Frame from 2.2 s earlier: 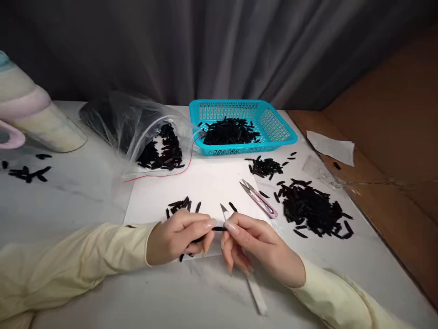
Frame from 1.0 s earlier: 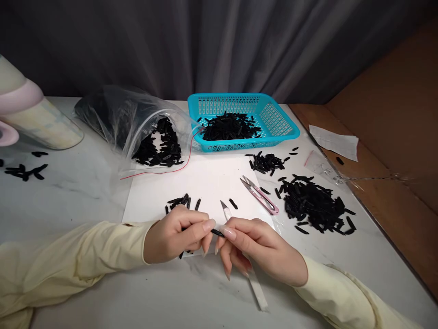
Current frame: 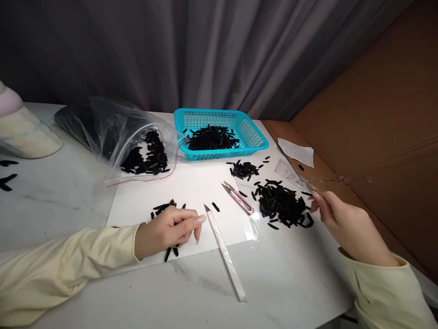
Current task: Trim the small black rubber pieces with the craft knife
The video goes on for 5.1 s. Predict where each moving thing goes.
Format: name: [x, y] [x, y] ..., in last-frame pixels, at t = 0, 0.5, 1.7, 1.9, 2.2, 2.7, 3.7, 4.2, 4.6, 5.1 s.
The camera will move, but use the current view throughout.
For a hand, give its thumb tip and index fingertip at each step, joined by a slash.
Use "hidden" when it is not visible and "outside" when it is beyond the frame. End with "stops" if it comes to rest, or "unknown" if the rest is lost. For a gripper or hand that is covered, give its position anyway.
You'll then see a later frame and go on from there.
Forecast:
handful of black rubber pieces: [174, 226] [176, 212] [177, 221] [177, 223] [175, 226] [173, 226] hidden hidden hidden hidden
left hand: [202, 218]/[193, 242] [193, 192]/[185, 212] [203, 213]/[193, 223] [202, 224]/[195, 233] [198, 226]/[198, 237] [196, 223]/[197, 239] [198, 220]/[199, 238] [199, 220]/[201, 237] [198, 220]/[198, 239] [199, 219]/[196, 242]
right hand: [313, 200]/[316, 212] [285, 210]/[288, 223] [208, 235]/[211, 242] [207, 235]/[209, 242] [210, 232]/[209, 235] [210, 230]/[203, 238] [206, 221]/[211, 237] [212, 226]/[210, 243] [212, 224]/[208, 243] [212, 221]/[209, 240]

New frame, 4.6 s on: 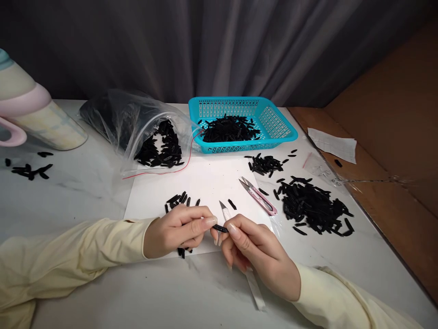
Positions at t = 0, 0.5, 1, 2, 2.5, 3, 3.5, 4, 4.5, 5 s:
small black rubber piece: [220, 228] [221, 228] [222, 228] [222, 222] [222, 222] [220, 224] [223, 222] [247, 145] hidden hidden
left hand: [213, 219]/[213, 240] [215, 218]/[210, 243] [214, 219]/[211, 240] [214, 221]/[216, 235] [212, 218]/[214, 236] [214, 223]/[213, 238] [214, 220]/[215, 232] [208, 195]/[213, 214] [205, 180]/[205, 209] [218, 196]/[215, 205]
right hand: [229, 226]/[224, 245] [230, 222]/[226, 242] [229, 222]/[227, 241] [231, 223]/[227, 230] [231, 222]/[225, 230] [227, 223]/[227, 234] [228, 225]/[224, 227] [253, 151]/[253, 152] [201, 215]/[209, 213] [204, 226]/[211, 229]

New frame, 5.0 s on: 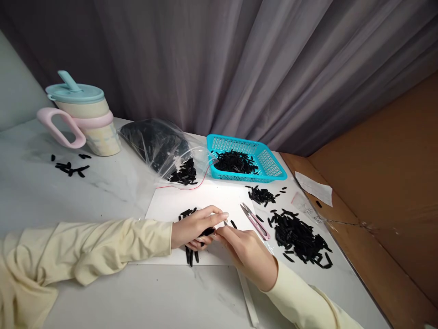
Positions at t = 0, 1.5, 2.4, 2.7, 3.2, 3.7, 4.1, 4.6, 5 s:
small black rubber piece: [211, 231] [229, 244] [228, 240] [228, 240] [229, 244] stops
handful of black rubber pieces: [204, 233] [209, 245] [210, 243] [209, 243] [208, 240] stops
left hand: [231, 212]/[224, 222] [234, 238]/[216, 250] [232, 230]/[215, 249] [232, 230]/[214, 248] [233, 234]/[216, 252] [231, 238]/[220, 255] [229, 240]/[214, 254] [228, 236]/[215, 253] [228, 236]/[215, 252]
right hand: [216, 236]/[218, 242] [228, 249]/[230, 250] [235, 243]/[227, 240] [234, 244]/[226, 238] [236, 245]/[229, 243] [235, 250]/[226, 248] [237, 248]/[233, 264] [232, 245]/[230, 262] [232, 241]/[229, 257]

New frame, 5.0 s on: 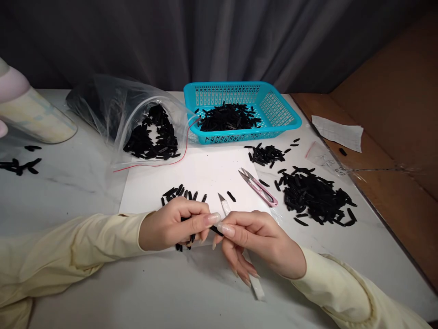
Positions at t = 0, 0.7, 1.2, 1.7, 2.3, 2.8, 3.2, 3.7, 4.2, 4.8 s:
small black rubber piece: [216, 230] [217, 230] [217, 226] [221, 220] [222, 217] [224, 216] [225, 214] [224, 205] [233, 202] [217, 235]
handful of black rubber pieces: [188, 226] [185, 224] [186, 224] [189, 226] [189, 224] [188, 223] [187, 219] [187, 217] [190, 217] [195, 231]
left hand: [217, 217]/[201, 239] [214, 218]/[199, 242] [218, 212]/[200, 238] [218, 209]/[209, 230] [219, 209]/[212, 224] [219, 212]/[212, 221] [218, 212]/[214, 217] [214, 209]/[218, 210] [220, 220]/[218, 231] [220, 247]/[198, 256]
right hand: [221, 225]/[219, 245] [222, 232]/[219, 241] [224, 231]/[222, 240] [234, 229]/[220, 227] [229, 225]/[221, 220] [231, 223]/[220, 217] [230, 222]/[220, 212] [230, 216]/[217, 202] [234, 207]/[225, 206] [226, 234]/[222, 221]

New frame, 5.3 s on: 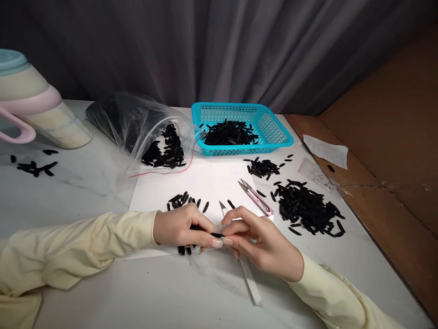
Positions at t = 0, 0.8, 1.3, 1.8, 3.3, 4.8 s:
white craft knife: [240, 255] [259, 214] [268, 152] [267, 183] [306, 203] [305, 195]
small black rubber piece: [217, 235] [213, 216] [210, 213] [208, 217] [216, 234] [214, 233]
handful of black rubber pieces: [196, 228] [187, 219] [180, 217] [178, 221] [188, 232] [188, 232]
left hand: [220, 245]/[199, 255] [215, 224]/[192, 244] [213, 222]/[189, 249] [212, 225]/[172, 239] [213, 240]/[191, 261] [212, 238]/[181, 248]
right hand: [223, 236]/[225, 231] [251, 202]/[235, 196] [240, 170]/[244, 194] [230, 191]/[228, 193] [227, 232]/[236, 240] [225, 227]/[232, 238]

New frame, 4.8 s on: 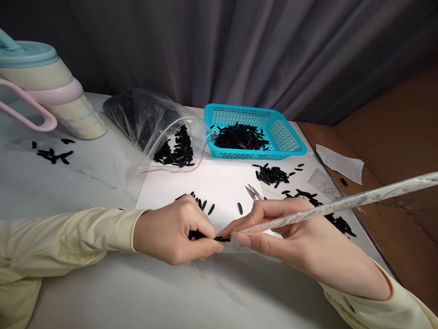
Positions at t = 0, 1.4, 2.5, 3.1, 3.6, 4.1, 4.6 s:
white craft knife: [322, 210] [258, 274] [333, 231] [339, 237] [303, 269] [266, 276] [266, 276]
small black rubber piece: [222, 239] [219, 217] [224, 235] [224, 231] hidden hidden hidden
left hand: [219, 243]/[188, 251] [222, 226]/[208, 248] [225, 239]/[200, 262] [226, 238]/[204, 260] [251, 138]/[239, 145] [285, 168]/[253, 178] [267, 216]/[247, 213]
right hand: [235, 234]/[241, 247] [234, 237]/[223, 236] [239, 231]/[244, 250] [240, 231]/[245, 251] [276, 211]/[261, 201] [261, 210]/[252, 202] [246, 235]/[243, 242]

